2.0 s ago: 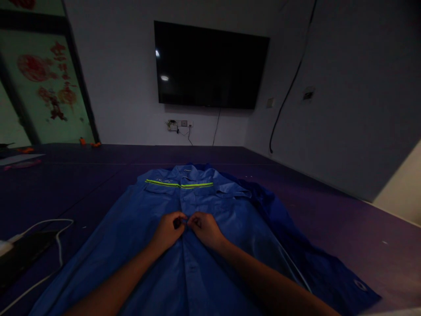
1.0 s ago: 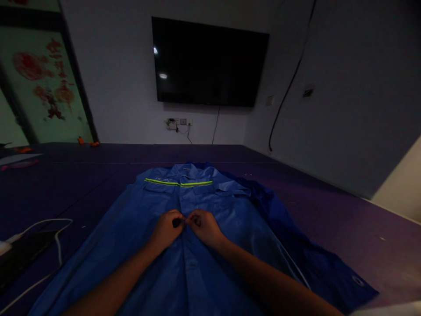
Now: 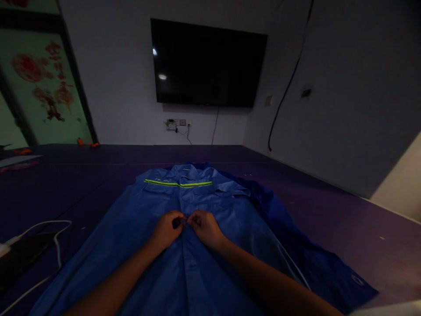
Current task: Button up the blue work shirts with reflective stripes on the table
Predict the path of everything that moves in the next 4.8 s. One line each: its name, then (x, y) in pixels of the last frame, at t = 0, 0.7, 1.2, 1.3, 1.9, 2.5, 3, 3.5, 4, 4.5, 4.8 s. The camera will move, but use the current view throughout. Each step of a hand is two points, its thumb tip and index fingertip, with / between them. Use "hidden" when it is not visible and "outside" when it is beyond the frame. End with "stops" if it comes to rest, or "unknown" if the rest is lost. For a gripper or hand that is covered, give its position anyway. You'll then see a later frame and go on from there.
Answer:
light blue work shirt with reflective stripe: (184, 214) (185, 214) (185, 214) (185, 214) (185, 214) (185, 214) (185, 214) (185, 214) (185, 215) (182, 219) (185, 224)
left hand: (183, 224)/(188, 223) (184, 225)/(187, 218) (184, 228)/(188, 220) (184, 228)/(188, 220) (185, 224)/(189, 221) (183, 225)/(188, 217) (185, 225)/(187, 220) (187, 225)/(187, 224) (185, 225)/(186, 222) (184, 249)/(178, 250) (180, 277)/(183, 274)
right hand: (190, 222)/(186, 224) (188, 223)/(184, 223) (190, 223)/(185, 225) (191, 223)/(186, 225) (189, 221)/(188, 223) (191, 221)/(186, 220) (192, 220)/(188, 217) (192, 220)/(187, 217) (192, 220)/(187, 218) (188, 236)/(190, 229) (184, 296)/(202, 285)

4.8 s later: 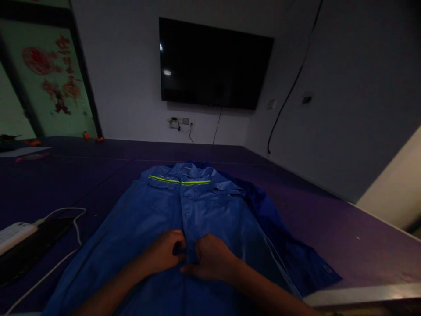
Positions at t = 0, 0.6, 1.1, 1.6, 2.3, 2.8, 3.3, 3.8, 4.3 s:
left hand: (180, 257)/(183, 255) (189, 251)/(185, 250) (186, 253)/(184, 253) (185, 247)/(185, 247) (182, 246)/(185, 247) (181, 244)/(185, 245) (180, 248)/(184, 250) (178, 252)/(182, 255) (183, 250)/(183, 253)
right hand: (184, 271)/(198, 264) (194, 249)/(194, 250) (190, 243)/(197, 253) (191, 240)/(191, 245) (190, 248)/(189, 248) (189, 249)/(189, 250) (186, 245)/(189, 249) (189, 248)/(188, 247) (191, 250)/(187, 252)

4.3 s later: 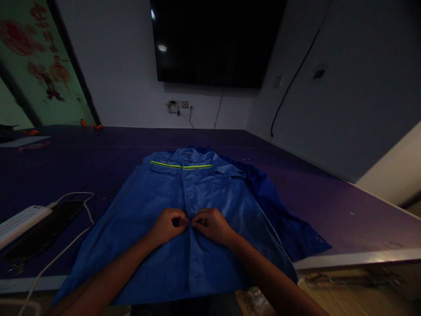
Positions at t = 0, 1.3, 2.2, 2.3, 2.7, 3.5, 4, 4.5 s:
left hand: (187, 226)/(186, 228) (183, 230)/(186, 231) (184, 229)/(191, 231) (185, 230)/(191, 233) (185, 234)/(188, 238) (185, 278)/(188, 283) (188, 282)/(194, 285) (183, 279)/(190, 278)
right hand: (194, 226)/(190, 227) (193, 227)/(189, 228) (193, 222)/(192, 224) (193, 223)/(192, 225) (193, 224)/(193, 226) (196, 303)/(199, 281) (201, 281)/(197, 286) (198, 283)/(192, 293)

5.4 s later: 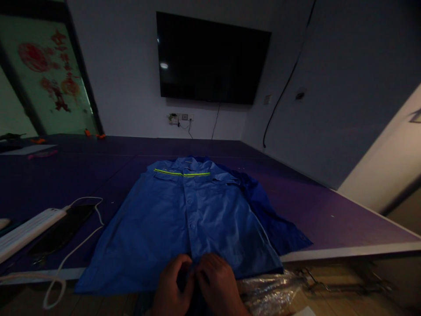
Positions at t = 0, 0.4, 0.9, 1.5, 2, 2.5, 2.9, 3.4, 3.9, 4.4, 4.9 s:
light blue work shirt with reflective stripe: (188, 212) (188, 212) (190, 212) (189, 212) (189, 211) (189, 212) (188, 213) (188, 213) (188, 214) (190, 208) (188, 193)
left hand: (191, 272)/(194, 266) (187, 274)/(193, 261) (188, 270)/(194, 266) (191, 269)/(188, 261) (191, 265)/(188, 257) (193, 269)/(189, 261) (191, 273)/(192, 266) (191, 272)/(191, 259) (191, 270)/(192, 260) (175, 194)/(175, 195) (164, 161)/(163, 158)
right hand: (202, 271)/(197, 276) (200, 270)/(194, 275) (203, 269)/(196, 274) (200, 270)/(192, 273) (202, 268)/(195, 275) (200, 263)/(196, 269) (201, 264)/(196, 268) (200, 264)/(195, 267) (199, 265)/(195, 267) (210, 211)/(210, 213) (208, 162)/(208, 157)

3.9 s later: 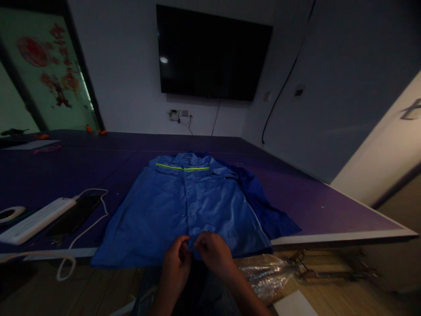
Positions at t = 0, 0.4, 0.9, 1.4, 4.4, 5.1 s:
light blue work shirt with reflective stripe: (189, 201) (190, 196) (189, 186) (187, 185) (274, 180) (274, 180)
dark blue work shirt with reflective stripes: (255, 191) (255, 191) (255, 191) (255, 191) (255, 191) (187, 194)
left hand: (191, 248)/(192, 241) (177, 183)/(177, 184) (166, 155)/(165, 153) (164, 158)/(164, 158) (168, 178)/(160, 174) (149, 167)/(146, 171)
right hand: (198, 245)/(195, 247) (209, 200)/(208, 202) (207, 157)/(207, 152) (205, 160)/(206, 157) (238, 182)/(236, 174) (211, 170)/(213, 167)

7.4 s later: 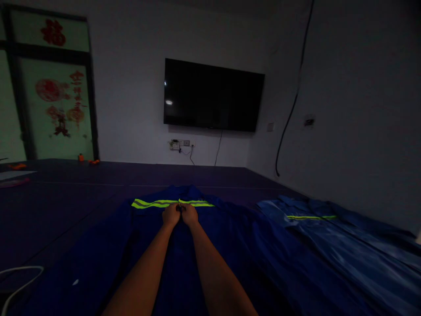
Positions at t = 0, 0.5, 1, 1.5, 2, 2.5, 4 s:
right hand: (183, 210)/(178, 206) (183, 208)/(179, 203) (183, 208)/(180, 208) stops

